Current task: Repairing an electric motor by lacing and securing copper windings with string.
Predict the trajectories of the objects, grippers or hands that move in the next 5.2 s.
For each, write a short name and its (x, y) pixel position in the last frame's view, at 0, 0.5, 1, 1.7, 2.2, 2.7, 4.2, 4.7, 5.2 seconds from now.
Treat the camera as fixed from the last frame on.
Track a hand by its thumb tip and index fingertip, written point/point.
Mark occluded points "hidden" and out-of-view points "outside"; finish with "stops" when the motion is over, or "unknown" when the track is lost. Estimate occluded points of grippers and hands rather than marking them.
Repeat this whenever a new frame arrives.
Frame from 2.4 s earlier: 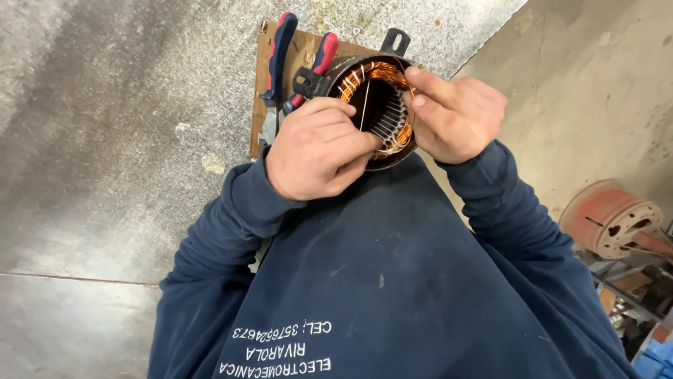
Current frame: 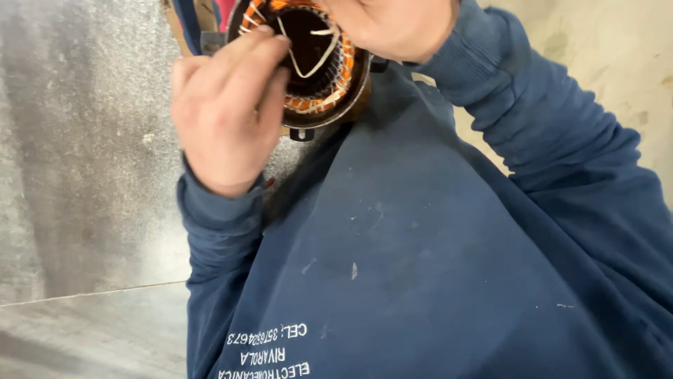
white lacing string: (303, 72) (315, 80) (321, 56) (331, 74) (319, 77) (283, 33) (287, 53) (261, 36) (229, 19)
copper wire lacing needle: hidden (342, 14) (358, 19) (335, 48) (345, 28) outside hidden hidden hidden
left hand: (271, 68)/(276, 45) (298, 75)/(306, 61) (268, 72)/(261, 32) (282, 13)/(276, 2) (293, 62)/(300, 27) (294, 90)/(302, 64) (251, 71)/(268, 50) (237, 54)/(247, 38) (230, 24)/(231, 26)

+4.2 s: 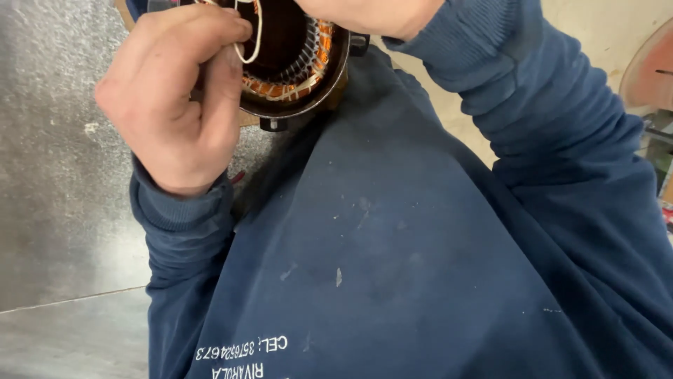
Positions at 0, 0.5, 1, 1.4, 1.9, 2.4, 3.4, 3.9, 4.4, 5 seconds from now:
white lacing string: (256, 42) (223, 20) outside outside outside (258, 32) (242, 19) (243, 27) (254, 19) (246, 7)
copper wire lacing needle: hidden hidden hidden hidden (275, 89) (282, 134) outside hidden hidden hidden
left hand: (212, 62)/(233, 38) (194, 41)/(206, 22) (183, 5)/(186, 7) outside outside outside (242, 43)/(236, 25) (236, 41)/(228, 21) (270, 84)/(270, 66) (280, 89)/(272, 76)

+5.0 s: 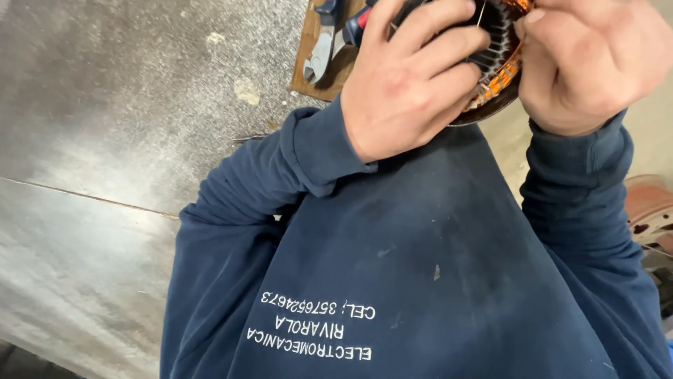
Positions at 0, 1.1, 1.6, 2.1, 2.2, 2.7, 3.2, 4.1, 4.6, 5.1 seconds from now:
motor stator with copper windings: (478, 58) (478, 58) (478, 58) (478, 58) (478, 58) (478, 58) (478, 58) (469, 45) (468, 46) (458, 44)
white lacing string: (481, 14) hidden (498, 23) hidden hidden hidden outside outside hidden hidden

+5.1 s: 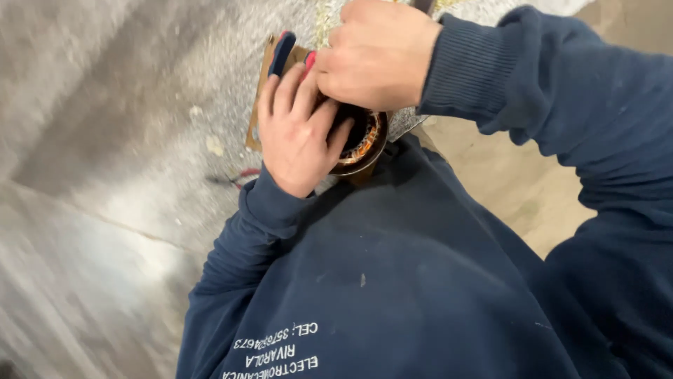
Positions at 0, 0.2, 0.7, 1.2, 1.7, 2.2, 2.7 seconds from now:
motor stator with copper windings: (342, 126) (349, 117) (339, 119) (342, 118) (342, 114) stops
white lacing string: hidden hidden hidden hidden (299, 109) (315, 88) (307, 110)
left hand: (345, 119)/(334, 97) (354, 112)/(331, 83) (360, 113)/(335, 99) (346, 92)/(342, 92) (353, 102)/(347, 96) (360, 90)/(353, 89) (347, 132)/(343, 121)
right hand: (344, 82)/(353, 75) (343, 87)/(348, 73) (394, 86)/(383, 67) (468, 50)/(465, 45) (464, 50)/(460, 44) (459, 43)/(455, 37) (457, 34)/(455, 27)

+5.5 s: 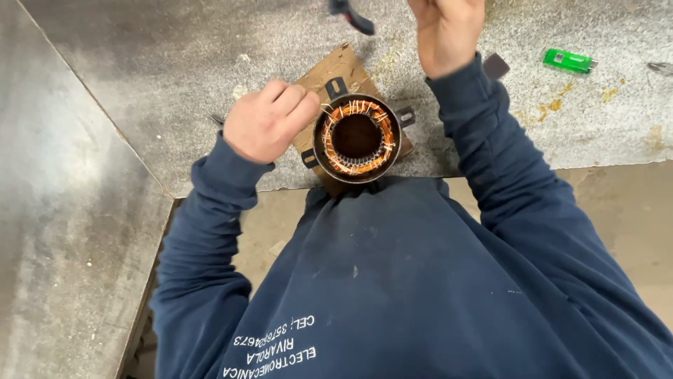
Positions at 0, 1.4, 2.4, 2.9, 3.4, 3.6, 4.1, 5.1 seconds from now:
white lacing string: (327, 107) (343, 122) (345, 121) (330, 89) (327, 97) (325, 98) (328, 86) (322, 92)
large red and blue handled pliers: (349, 13) (386, 30) stops
left hand: (299, 110)/(313, 93) (344, 137)/(342, 116) (356, 147)/(353, 140) (328, 126)/(313, 83) (333, 117)/(315, 83) stops
right hand: outside (346, 147)/(365, 151) (358, 141)/(368, 149) (313, 66)/(325, 95) (357, 73)/(349, 60) (346, 121)/(337, 112) (343, 114)/(341, 107) (336, 118)/(346, 110)

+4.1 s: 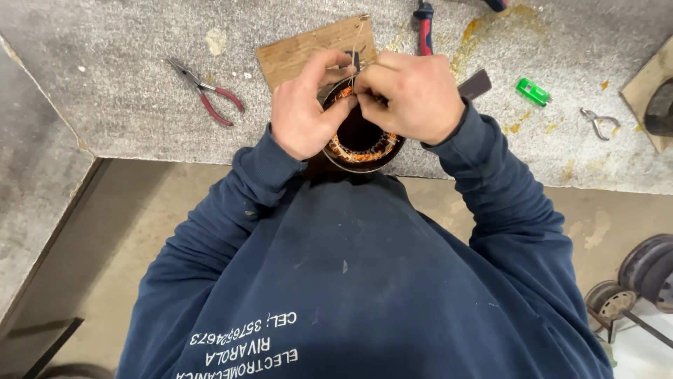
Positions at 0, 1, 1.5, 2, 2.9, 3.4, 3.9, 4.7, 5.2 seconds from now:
white lacing string: (354, 61) (346, 66) (355, 72) (343, 68) (343, 65) (343, 68) (357, 105) (360, 110) (364, 113)
right hand: (363, 96)/(365, 88) (357, 99)/(369, 93) (363, 101)/(365, 84) (364, 99)/(358, 89) (371, 96)/(374, 86) (368, 103)/(383, 85) (375, 127)/(385, 127) (381, 112)/(377, 115) (365, 143)/(376, 142)

